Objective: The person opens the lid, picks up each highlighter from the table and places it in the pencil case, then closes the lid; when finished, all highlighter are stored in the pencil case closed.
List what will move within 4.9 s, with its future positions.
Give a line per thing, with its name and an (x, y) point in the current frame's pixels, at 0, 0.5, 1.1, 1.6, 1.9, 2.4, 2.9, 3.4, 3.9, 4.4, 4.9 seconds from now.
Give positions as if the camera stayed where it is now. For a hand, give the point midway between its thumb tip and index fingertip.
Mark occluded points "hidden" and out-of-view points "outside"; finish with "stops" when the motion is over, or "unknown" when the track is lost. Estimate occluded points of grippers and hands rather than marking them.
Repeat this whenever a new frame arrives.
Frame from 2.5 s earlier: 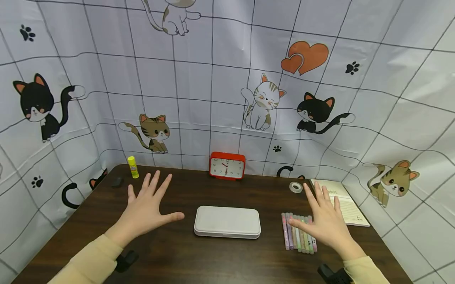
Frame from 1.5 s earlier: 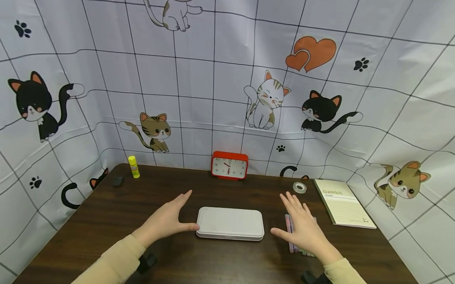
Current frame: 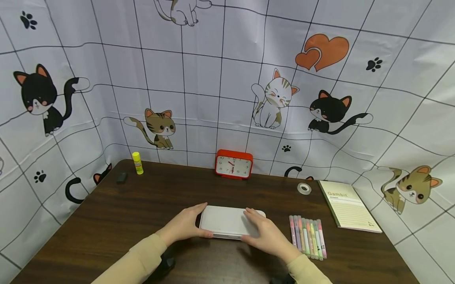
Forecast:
right hand: (240, 223) (234, 225) (231, 227) (231, 226) (231, 226) (232, 227) (233, 226) (233, 228) (231, 227) (236, 228) (242, 229)

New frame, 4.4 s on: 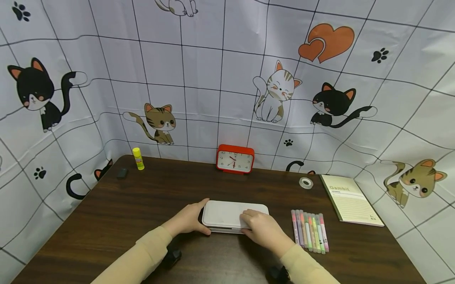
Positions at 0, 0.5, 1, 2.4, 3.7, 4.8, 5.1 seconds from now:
right hand: (238, 224) (244, 224) (248, 222) (256, 209) (259, 195) (259, 184) (260, 183)

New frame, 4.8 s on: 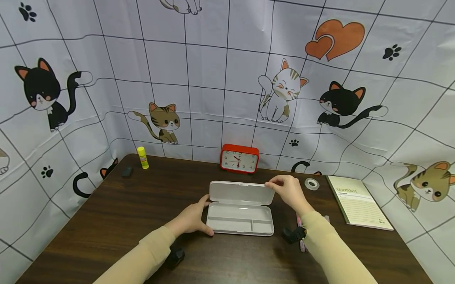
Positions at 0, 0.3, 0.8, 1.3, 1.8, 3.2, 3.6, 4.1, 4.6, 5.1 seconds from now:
pink highlighter: (331, 236) (331, 236) (331, 236) (331, 236) (331, 236) (331, 236) (331, 236) (331, 236) (337, 238) (338, 231)
right hand: (263, 184) (264, 184) (264, 181) (265, 181) (266, 181) (315, 214) (328, 228) (329, 233) (333, 234) (334, 229)

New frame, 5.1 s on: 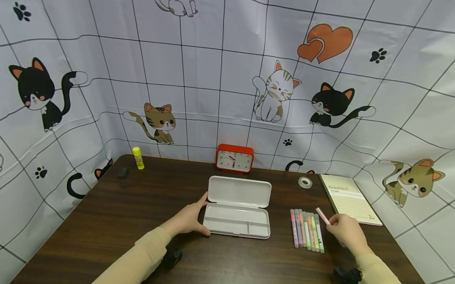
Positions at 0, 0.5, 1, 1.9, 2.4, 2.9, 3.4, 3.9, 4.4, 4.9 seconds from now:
pink highlighter: (330, 226) (313, 215) (289, 210) (247, 211) (244, 211) stops
right hand: (326, 226) (309, 215) (284, 209) (245, 210) (241, 211) (241, 209) (260, 207) (286, 212) (305, 218) (314, 225)

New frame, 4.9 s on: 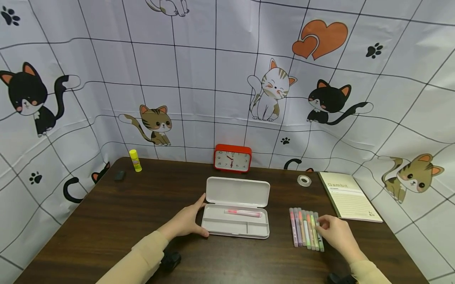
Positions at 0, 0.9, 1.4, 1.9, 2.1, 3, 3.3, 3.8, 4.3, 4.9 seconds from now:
green highlighter: (319, 232) (328, 234) (321, 222) (298, 211) (287, 209) (249, 213) (243, 215) stops
right hand: (313, 224) (324, 229) (317, 220) (292, 210) (281, 208) (245, 214) (239, 214) (238, 213) (243, 210) (262, 211)

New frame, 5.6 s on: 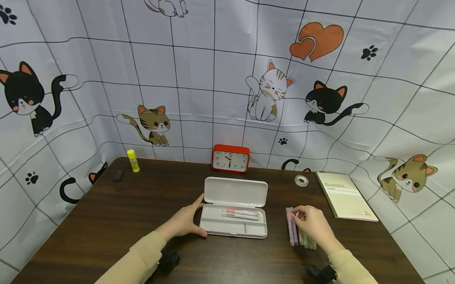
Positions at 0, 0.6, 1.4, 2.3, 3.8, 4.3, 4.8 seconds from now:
yellow highlighter: (311, 230) (312, 230) (319, 230) (300, 216) (252, 212) (243, 215) (242, 219)
right hand: (290, 215) (308, 223) (316, 226) (296, 215) (247, 214) (238, 216) (238, 215)

